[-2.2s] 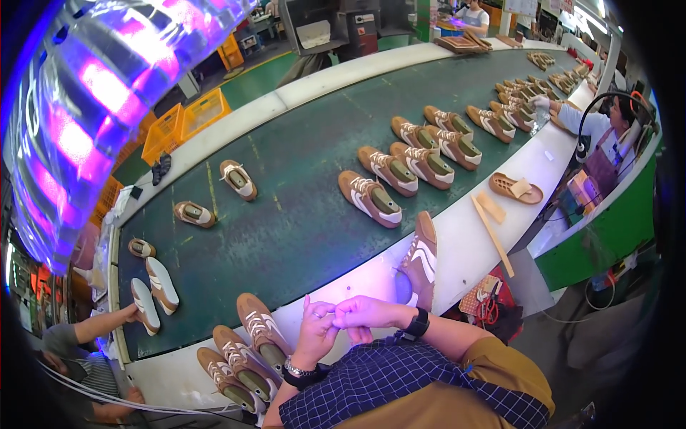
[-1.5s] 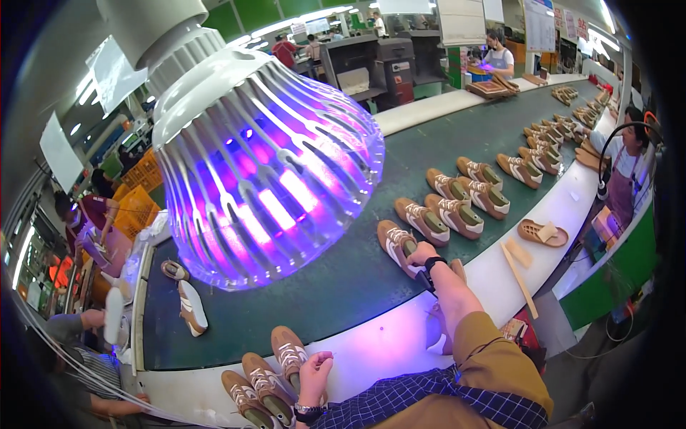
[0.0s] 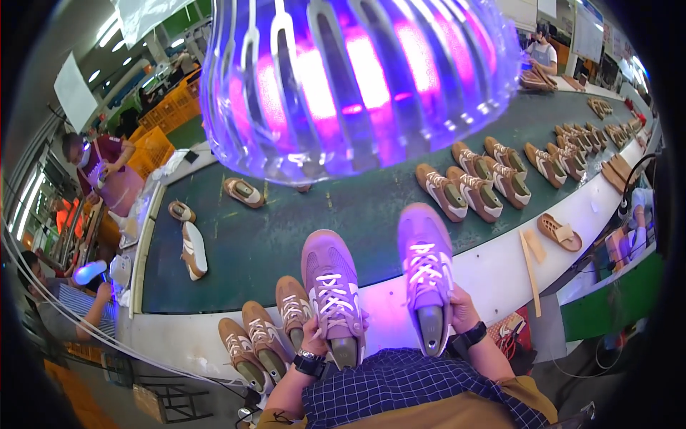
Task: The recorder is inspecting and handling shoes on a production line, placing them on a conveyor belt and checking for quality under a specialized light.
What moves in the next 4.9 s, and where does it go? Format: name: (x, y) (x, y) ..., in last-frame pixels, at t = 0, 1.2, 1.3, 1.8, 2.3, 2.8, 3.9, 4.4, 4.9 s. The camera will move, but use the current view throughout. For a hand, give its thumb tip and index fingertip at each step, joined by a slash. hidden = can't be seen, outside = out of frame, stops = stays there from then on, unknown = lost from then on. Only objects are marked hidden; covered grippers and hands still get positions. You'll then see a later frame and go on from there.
brown sneaker with white stripes: (427, 277) (427, 269) (428, 270) (437, 276) (438, 278) (437, 279) (478, 285) (496, 276) (496, 276)
brown sneaker with white stripes: (333, 295) (327, 297) (327, 297) (333, 293) (332, 293) (331, 293) (342, 309) (350, 314) (350, 314)
left hand: (313, 315)/(351, 307) (309, 305)/(332, 285) (311, 305)/(326, 284) (327, 300)/(330, 286) unknown
right hand: (448, 294)/(432, 274) (440, 278)/(423, 259) (441, 277)/(426, 259) (443, 278)/(432, 270) (442, 281)/(432, 272) (441, 283)/(433, 279) (498, 295)/(490, 293) (460, 219)/(469, 207) (434, 215)/(439, 211)

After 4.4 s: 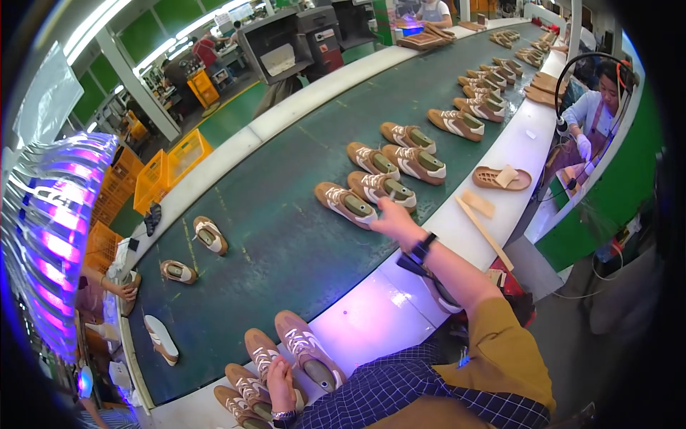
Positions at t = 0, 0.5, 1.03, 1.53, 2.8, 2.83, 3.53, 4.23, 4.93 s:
brown sneaker with white stripes: (308, 351) (308, 351) (308, 351) (308, 351) (314, 342) (310, 339) (308, 324) (293, 333) (287, 332)
brown sneaker with white stripes: (345, 204) (343, 207) (307, 298) (320, 315) (362, 307) (360, 306) (360, 304) (361, 282) (365, 289)
left hand: (281, 366)/(282, 360) (277, 368)/(272, 361) (299, 296)/(305, 287) (302, 316)/(320, 299) (315, 368)/(307, 343) (311, 370)/(305, 342) (290, 372)/(288, 330) (284, 347)/(288, 327) (283, 342)/(281, 328)
right hand: (373, 223)/(380, 206) (355, 224)/(361, 217) (338, 311)/(332, 303) (353, 324)/(344, 309) (380, 296)/(353, 304) (377, 297)/(350, 304) (390, 308)/(356, 301) (376, 280)/(355, 271) (376, 281)/(364, 274)

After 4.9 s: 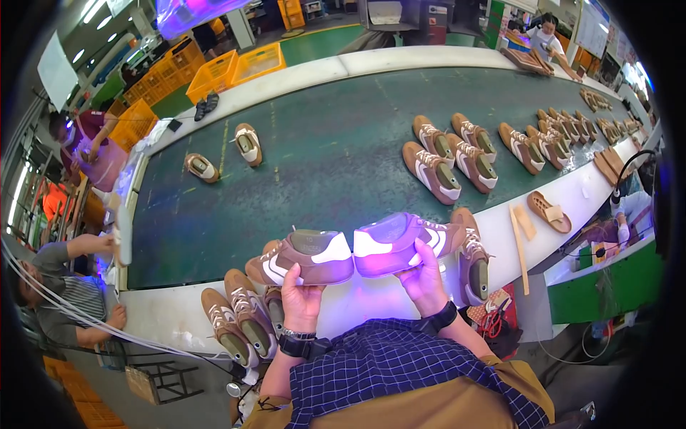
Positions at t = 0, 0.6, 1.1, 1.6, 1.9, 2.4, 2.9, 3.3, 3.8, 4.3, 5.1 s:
brown sneaker with white stripes: (302, 258) (306, 258) (307, 257) (307, 255) (308, 255) (309, 254) (301, 256) (301, 258) (327, 273) (332, 255) (332, 255)
brown sneaker with white stripes: (407, 243) (414, 243) (411, 238) (408, 233) (411, 233) (415, 232) (416, 229) (421, 231) (453, 258) (501, 220) (501, 220)
brown sneaker with white stripes: (431, 172) (431, 172) (431, 172) (431, 172) (431, 172) (431, 172) (431, 172) (431, 172) (431, 172) (431, 172) (392, 263)
right hand: (419, 240)/(407, 231) (422, 242)/(409, 233) (421, 242)/(408, 234) (422, 243)/(409, 236) (422, 244)/(410, 237) (422, 245)/(410, 237) (425, 245)/(413, 236) (427, 246)/(418, 235) (435, 276)/(427, 276) (438, 210)/(446, 200) (397, 255)/(386, 238)

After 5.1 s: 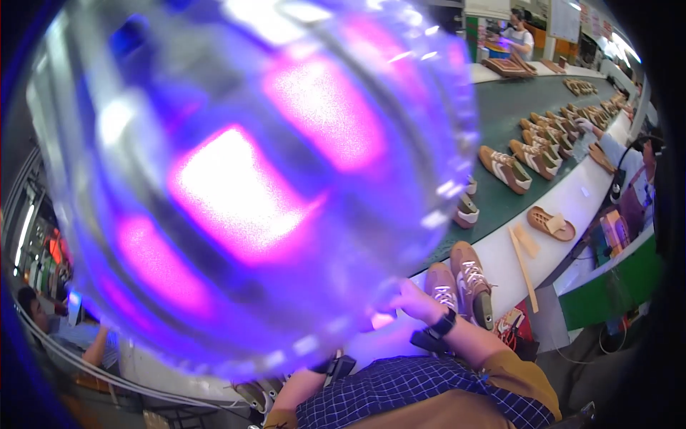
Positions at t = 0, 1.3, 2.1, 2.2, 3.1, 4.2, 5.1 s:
brown sneaker with white stripes: (441, 287) (401, 321) (378, 317) (373, 315) (433, 292) (436, 280) (421, 281)
brown sneaker with white stripes: (375, 316) (355, 312) (341, 313) (339, 312) (359, 302) (314, 301) (314, 296)
left hand: (349, 299)/(345, 277) (341, 322)/(366, 314) (328, 338)/(347, 317) (326, 338)/(346, 319) (356, 315)/(386, 307) (302, 307)/(310, 286) (299, 304)/(306, 292)
right hand: (381, 307)/(371, 290) (424, 325)/(433, 303) (413, 318)/(387, 312) (415, 322)/(384, 309) (464, 298)/(406, 299) (445, 288)/(430, 267) (423, 283)/(414, 273)

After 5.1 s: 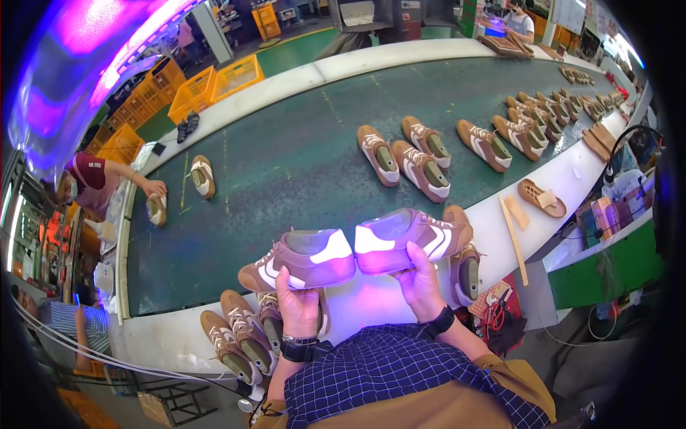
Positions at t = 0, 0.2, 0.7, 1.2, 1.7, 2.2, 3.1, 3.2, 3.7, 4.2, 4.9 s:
brown sneaker with white stripes: (319, 316) (319, 316) (319, 316) (319, 316) (319, 316) (319, 316) (322, 268) (323, 266) (323, 272) (312, 263) (304, 253)
brown sneaker with white stripes: (411, 240) (410, 241) (411, 244) (405, 258) (365, 242) (319, 215) (251, 172) stops
brown sneaker with white stripes: (299, 261) (301, 260) (292, 264) (272, 262) (207, 251) stops
brown sneaker with white stripes: (377, 154) (377, 154) (377, 154) (377, 154) (377, 154) (369, 164) (353, 183) (351, 190) (370, 265) (380, 234) (396, 233)
left hand: (282, 267)/(290, 256) (284, 268)/(291, 255) (282, 271)/(287, 258) (244, 263)/(256, 248) (225, 276)/(229, 272) (287, 293)/(284, 284) (314, 313)/(294, 294) (311, 311)/(294, 291) (303, 309)/(308, 278) (271, 290)/(310, 260) (300, 272)/(311, 249)
right hand: (413, 244)/(403, 235) (412, 245)/(403, 237) (407, 252)/(405, 239) (416, 258)/(399, 252) (371, 237)/(348, 241) (290, 193)/(296, 190) (362, 190)/(366, 188) (361, 194)/(362, 194) (398, 290)/(378, 256) (412, 241)/(388, 240) (409, 239)/(383, 233)

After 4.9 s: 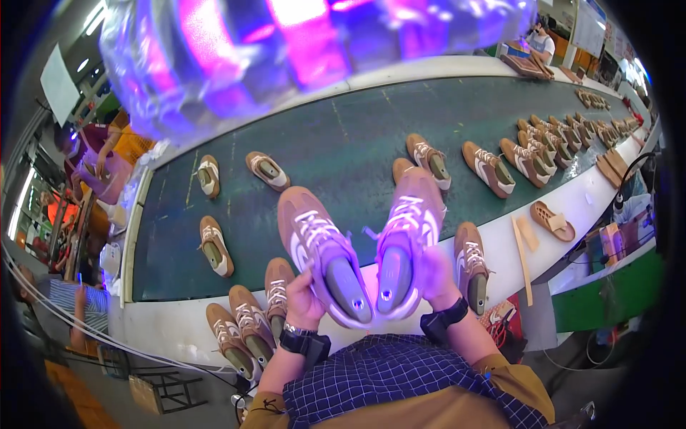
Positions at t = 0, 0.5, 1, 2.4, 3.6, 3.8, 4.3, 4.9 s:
brown sneaker with white stripes: (324, 255) (317, 270) (315, 271) (317, 270) (318, 304) (320, 303) (336, 301) (336, 301)
brown sneaker with white stripes: (408, 245) (414, 258) (416, 260) (414, 262) (419, 297) (419, 297) (419, 297) (421, 292)
brown sneaker with white stripes: (405, 172) (405, 172) (405, 172) (405, 172) (405, 172) (405, 172) (402, 194) (345, 288)
left hand: (309, 275)/(322, 253) (303, 273)/(307, 261) (302, 273)/(307, 261) (305, 273)/(308, 263) (309, 309)/(317, 302) (315, 316)/(308, 302) (325, 276)/(312, 261) (318, 303)/(339, 279)
right hand: (421, 251)/(396, 243) (428, 256)/(415, 245) (426, 258)/(412, 250) (422, 259)/(410, 254) (442, 286)/(445, 277) (422, 218)/(432, 209) (397, 212)/(393, 212) (417, 308)/(431, 288)

